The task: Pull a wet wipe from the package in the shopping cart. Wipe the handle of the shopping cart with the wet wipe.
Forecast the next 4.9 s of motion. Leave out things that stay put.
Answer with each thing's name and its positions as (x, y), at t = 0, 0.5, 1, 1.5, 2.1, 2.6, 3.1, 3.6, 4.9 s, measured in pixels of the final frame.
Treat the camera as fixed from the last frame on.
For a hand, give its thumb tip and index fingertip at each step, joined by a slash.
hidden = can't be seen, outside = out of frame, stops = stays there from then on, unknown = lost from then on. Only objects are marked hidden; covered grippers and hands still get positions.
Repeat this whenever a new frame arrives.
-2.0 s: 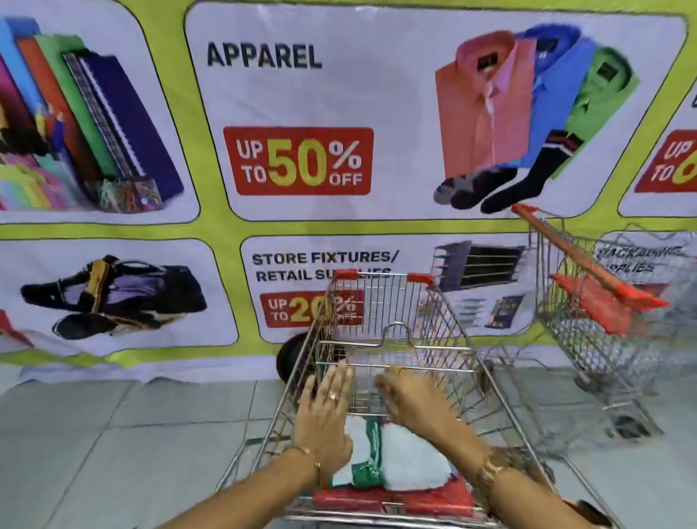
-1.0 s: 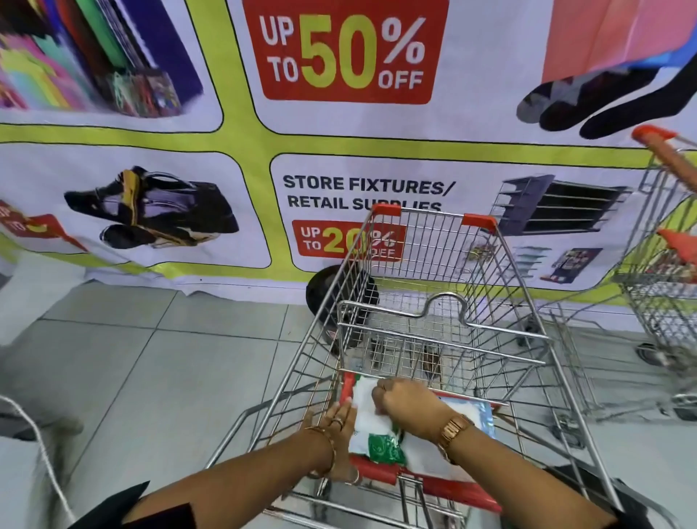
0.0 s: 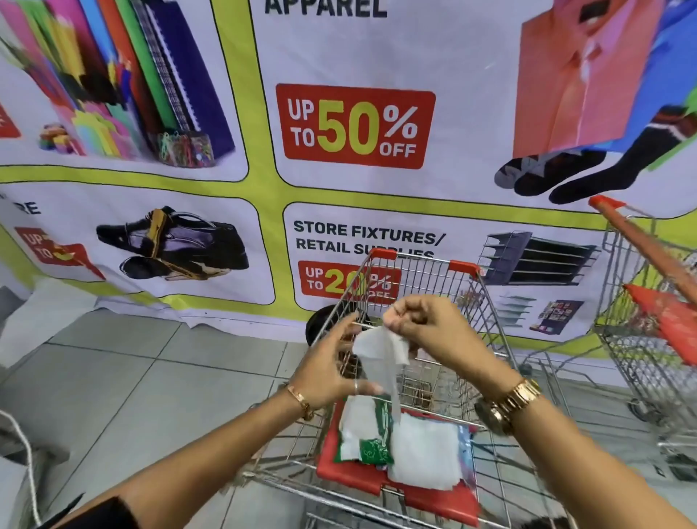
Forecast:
white wet wipe: (380, 354) (391, 402) (300, 500) outside outside outside outside outside outside
left hand: (388, 395)/(361, 314) (391, 435)/(385, 353) (305, 460)/(288, 503) outside outside outside outside/(271, 525) (222, 459)/(218, 422) (226, 468)/(205, 418)
right hand: (382, 320)/(382, 325) (378, 347)/(374, 337) outside outside outside outside outside outside outside

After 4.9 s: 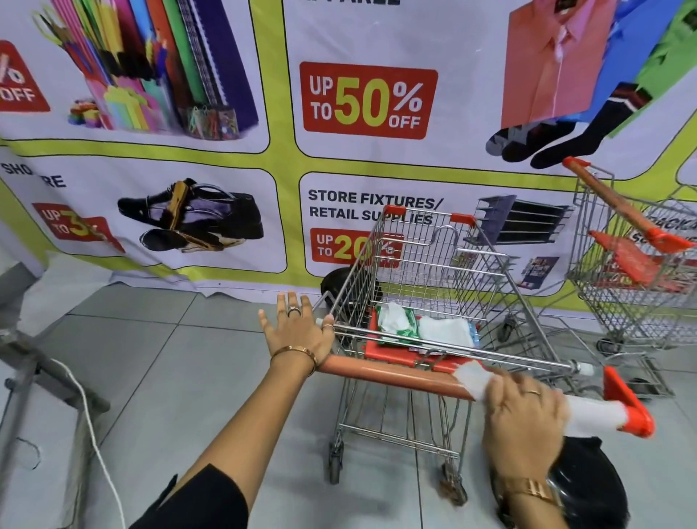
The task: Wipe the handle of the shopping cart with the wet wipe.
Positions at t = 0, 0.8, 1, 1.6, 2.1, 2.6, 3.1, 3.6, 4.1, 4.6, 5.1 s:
white wet wipe: (550, 406) (497, 398) (455, 389) (421, 380) (556, 406) (557, 402) (496, 391) (429, 379) (600, 414) (458, 386) (462, 384)
left hand: (328, 312)/(303, 290) (339, 321)/(315, 296) (334, 320)/(309, 295) (337, 324)/(313, 299) (336, 325)/(313, 302) (335, 326)/(312, 301) (334, 325)/(310, 300) (338, 326)/(319, 299) (337, 327)/(317, 299) (336, 326)/(318, 298) (342, 322)/(325, 296)
right hand: (495, 386)/(495, 389) (456, 377)/(456, 377) (424, 375)/(418, 371) (385, 363)/(384, 367) (527, 388)/(516, 384) (521, 394)/(516, 396) (462, 391)/(463, 392) (390, 374)/(389, 383) (561, 401)/(561, 405) (419, 394)/(422, 370) (438, 372)/(427, 370)

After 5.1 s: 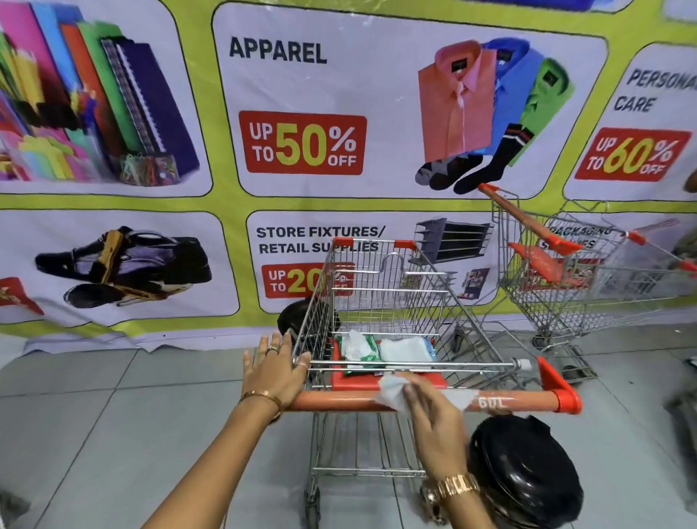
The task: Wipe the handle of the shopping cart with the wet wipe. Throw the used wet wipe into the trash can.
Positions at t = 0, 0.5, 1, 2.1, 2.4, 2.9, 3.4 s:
white wet wipe: (425, 395) (493, 331) (634, 370) (575, 459) (532, 486) (519, 484) (519, 484)
left hand: (308, 350)/(287, 328) (487, 351)/(468, 345) (659, 326)/(668, 332) (624, 393)/(623, 382) (580, 411)/(577, 399) (549, 399)/(529, 392) (593, 338)/(586, 311)
right hand: (400, 381)/(391, 381) (585, 289)/(531, 268) outside outside/(684, 447) (632, 450)/(624, 455) (618, 437)/(609, 455) outside/(694, 393)

